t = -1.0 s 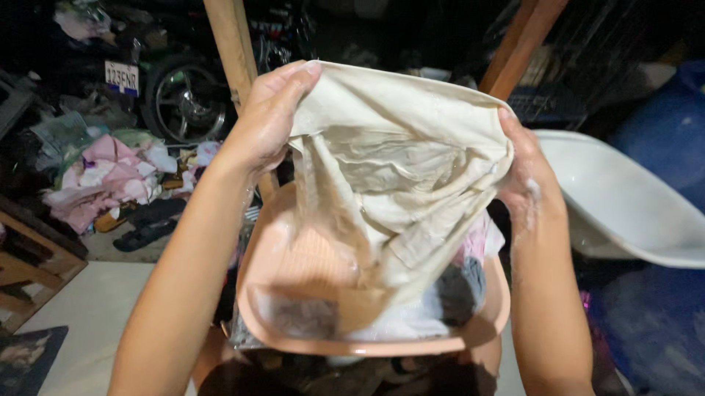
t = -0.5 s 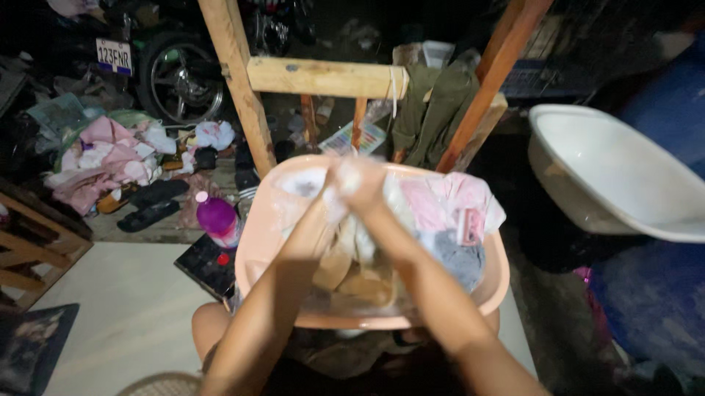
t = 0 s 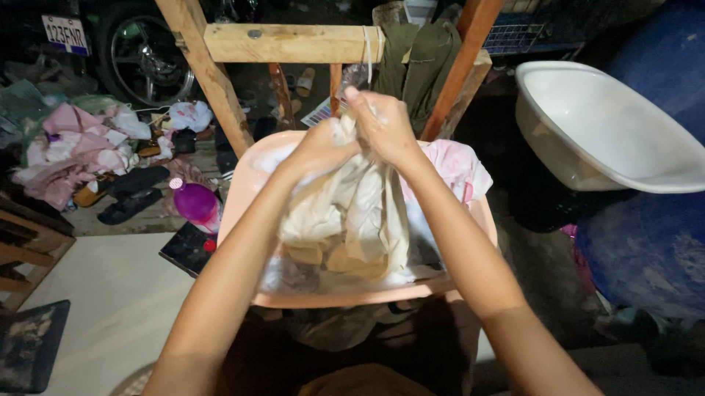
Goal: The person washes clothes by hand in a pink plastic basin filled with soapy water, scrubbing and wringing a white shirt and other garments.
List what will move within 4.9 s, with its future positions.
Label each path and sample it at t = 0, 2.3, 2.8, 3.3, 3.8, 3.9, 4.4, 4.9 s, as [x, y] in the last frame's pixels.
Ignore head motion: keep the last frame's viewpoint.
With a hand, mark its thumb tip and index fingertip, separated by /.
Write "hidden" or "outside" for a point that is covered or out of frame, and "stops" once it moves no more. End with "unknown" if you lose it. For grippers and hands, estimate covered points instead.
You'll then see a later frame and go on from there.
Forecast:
cream-colored garment: [347, 204] [323, 143] [347, 144] [327, 160] [362, 148] [360, 151] [348, 146] [344, 125]
right hand: [353, 95]/[363, 120] [327, 156]/[342, 142] [371, 110]/[373, 98] [408, 172]/[391, 171] [376, 130]/[363, 119] [370, 131]/[357, 121] [363, 109]/[350, 101] [362, 114]/[347, 97]

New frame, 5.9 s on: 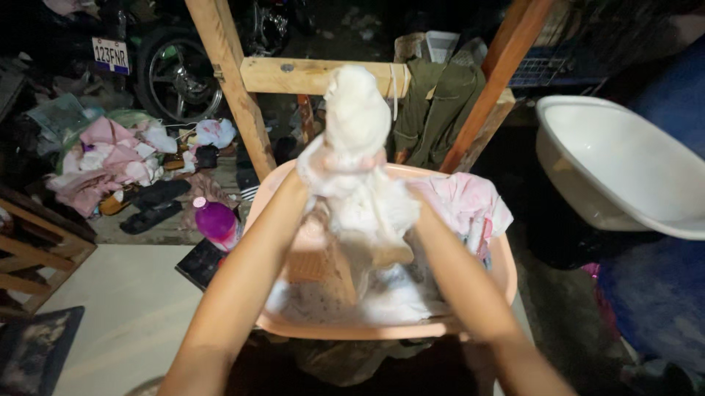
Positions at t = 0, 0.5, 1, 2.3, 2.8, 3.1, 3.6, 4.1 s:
cream-colored garment: [358, 160] [383, 113] [401, 99] [319, 121] [300, 113] [312, 126] [342, 163] [380, 166]
left hand: [378, 167]/[375, 144] [399, 122]/[373, 98] [394, 201]/[370, 178] [363, 143]/[354, 139] [343, 127]/[342, 131] [348, 152]/[339, 143] [360, 205]/[361, 164] [354, 215]/[360, 155]
right hand: [347, 181]/[335, 186] [338, 143]/[340, 139] [350, 128]/[359, 127] [355, 179]/[355, 170] [366, 182]/[362, 175] [376, 170]/[371, 170] [361, 183]/[347, 169] [377, 172]/[354, 159]

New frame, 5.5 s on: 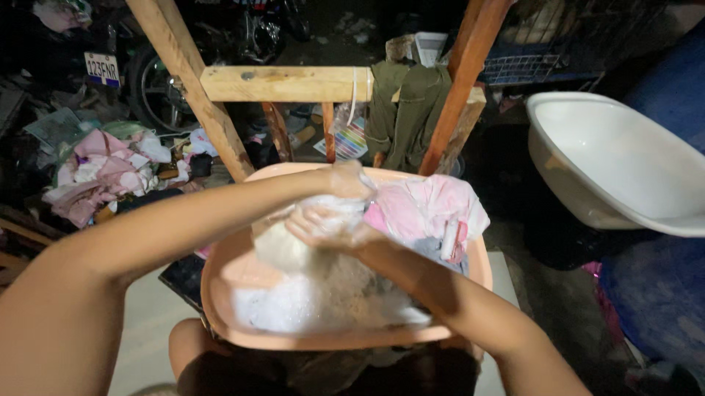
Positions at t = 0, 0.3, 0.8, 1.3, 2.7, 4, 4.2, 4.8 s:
cream-colored garment: [308, 229] [318, 220] [320, 207] [328, 212] [326, 188] [333, 187] [333, 184] [305, 202]
left hand: [372, 195]/[352, 188] [365, 177]/[347, 174] [296, 168]/[291, 126] [285, 246]/[264, 173] [319, 162]/[318, 153] [337, 154]/[332, 148] [329, 152]/[325, 148] [306, 163]/[301, 150]
right hand: [310, 220]/[307, 216] [303, 204]/[300, 199] [337, 170]/[336, 161] [331, 209]/[326, 205] [339, 207]/[336, 160] [311, 199]/[332, 179] [314, 209]/[327, 191] [326, 228]/[329, 216]

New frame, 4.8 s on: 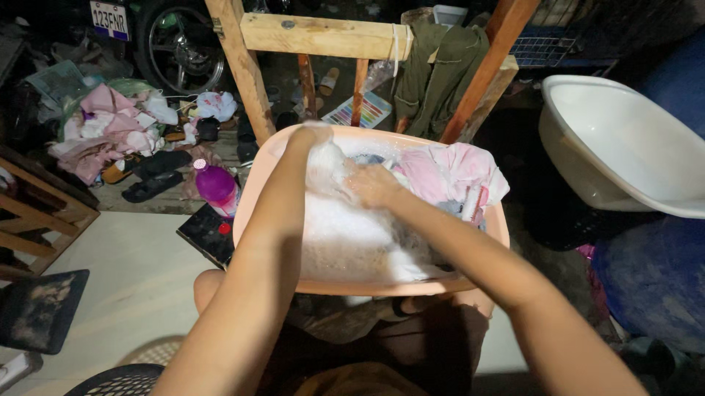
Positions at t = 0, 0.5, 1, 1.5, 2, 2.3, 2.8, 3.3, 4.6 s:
cream-colored garment: [328, 167] [295, 130] [6, 339] outside outside outside outside outside hidden
white shirt: [410, 264] [410, 264] [410, 264] [410, 264] [410, 264] [410, 264] [381, 267] [392, 218] [349, 194]
left hand: [328, 129]/[323, 116] [291, 165]/[283, 144] [57, 342]/[29, 331] [92, 389]/[70, 384] [283, 233]/[285, 224] [343, 264]/[346, 258] [335, 240]/[337, 238] [355, 243]/[362, 239] [295, 120]/[294, 117]
right hand: [349, 193]/[352, 182] [298, 171]/[290, 125] outside [106, 338]/[97, 330] [294, 218]/[294, 219] [365, 271]/[367, 254] [397, 252]/[383, 240] [404, 181]/[407, 154] [428, 183]/[439, 164]

